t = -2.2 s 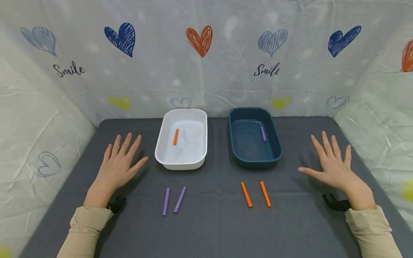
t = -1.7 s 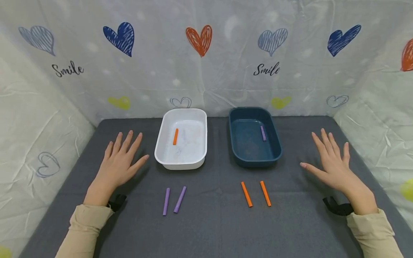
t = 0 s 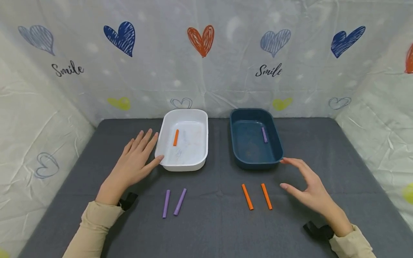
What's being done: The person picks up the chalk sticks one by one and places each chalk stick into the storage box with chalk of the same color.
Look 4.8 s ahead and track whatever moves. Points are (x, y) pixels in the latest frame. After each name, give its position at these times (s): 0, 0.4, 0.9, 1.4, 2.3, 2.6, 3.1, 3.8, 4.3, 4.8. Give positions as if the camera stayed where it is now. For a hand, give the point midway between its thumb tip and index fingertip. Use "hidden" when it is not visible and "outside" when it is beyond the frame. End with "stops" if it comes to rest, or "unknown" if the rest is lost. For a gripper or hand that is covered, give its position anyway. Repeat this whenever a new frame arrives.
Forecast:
orange chalk stick: (267, 196) (267, 196) (267, 196) (267, 196) (266, 195) (266, 193) (263, 188) (252, 166) (241, 148) (228, 135)
right hand: (268, 171) (259, 179) (252, 186) (249, 194) (249, 190) (249, 189) (246, 184) (235, 164) (227, 147) (214, 134)

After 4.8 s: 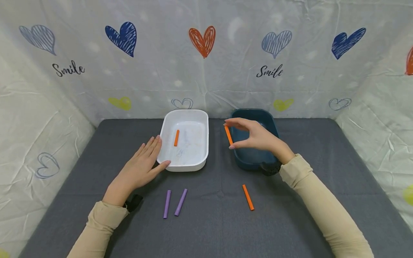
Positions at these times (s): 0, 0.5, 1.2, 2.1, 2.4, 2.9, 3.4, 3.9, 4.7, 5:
orange chalk stick: (229, 135) (215, 129) (195, 125) (189, 122) (189, 124) (188, 130) (188, 133) (190, 136) stops
right hand: (214, 134) (201, 128) (182, 122) (177, 120) (177, 122) (175, 129) (174, 135) stops

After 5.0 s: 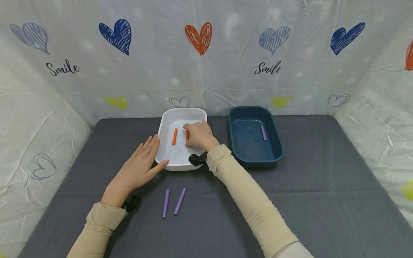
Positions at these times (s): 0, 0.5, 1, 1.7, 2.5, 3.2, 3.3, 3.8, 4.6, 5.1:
right hand: (174, 137) (173, 136) (170, 126) (172, 119) (190, 128) (207, 151) (210, 153) (222, 167) (229, 182) (229, 193)

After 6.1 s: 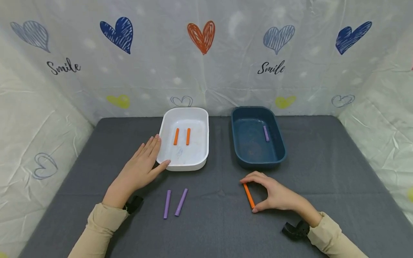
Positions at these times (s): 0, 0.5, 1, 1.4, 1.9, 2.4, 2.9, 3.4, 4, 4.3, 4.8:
orange chalk stick: (249, 196) (245, 193) (241, 186) (236, 175) (227, 161) (215, 149) (206, 136) (201, 125) (199, 120) (200, 120) hidden
right hand: (232, 193) (229, 190) (225, 182) (220, 173) (212, 159) (200, 148) (192, 134) (185, 125) (185, 121) (185, 121) (186, 125)

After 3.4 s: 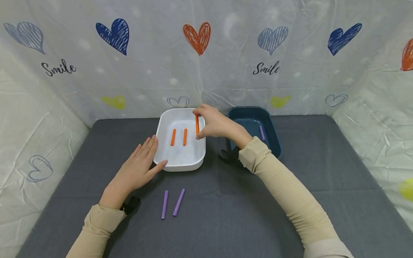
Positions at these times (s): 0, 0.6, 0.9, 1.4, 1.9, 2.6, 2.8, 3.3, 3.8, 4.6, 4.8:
orange chalk stick: (197, 125) (196, 121) (197, 121) hidden hidden hidden hidden hidden hidden (196, 137) (196, 137)
right hand: (182, 125) (182, 121) (182, 122) (183, 126) (184, 130) (186, 136) (185, 137) (185, 138) (180, 136) (174, 121) (174, 118)

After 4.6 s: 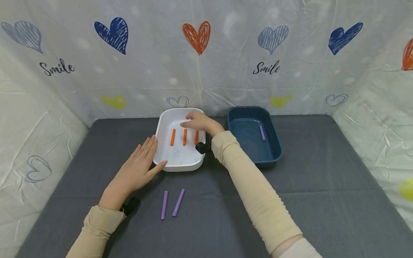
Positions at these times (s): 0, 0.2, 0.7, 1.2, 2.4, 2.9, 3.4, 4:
right hand: (173, 121) (174, 118) (176, 107) (191, 103) (244, 124) (258, 144) (260, 152) (260, 153)

